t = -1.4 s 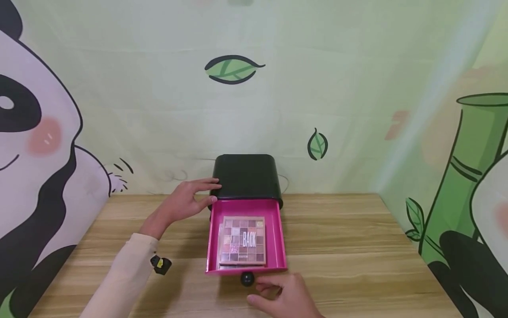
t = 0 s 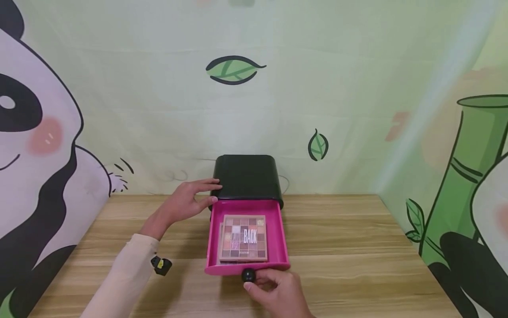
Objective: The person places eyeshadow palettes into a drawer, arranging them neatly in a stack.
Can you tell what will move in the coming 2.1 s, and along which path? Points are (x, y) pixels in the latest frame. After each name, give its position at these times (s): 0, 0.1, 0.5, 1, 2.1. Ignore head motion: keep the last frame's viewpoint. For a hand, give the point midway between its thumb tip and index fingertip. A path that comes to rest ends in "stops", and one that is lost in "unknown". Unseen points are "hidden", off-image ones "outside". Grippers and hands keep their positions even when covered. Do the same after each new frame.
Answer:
pink drawer with black knob: (247, 238) (247, 236) (247, 229) (246, 219) (245, 209)
right hand: (244, 273) (244, 271) (244, 257) (244, 236) (243, 213)

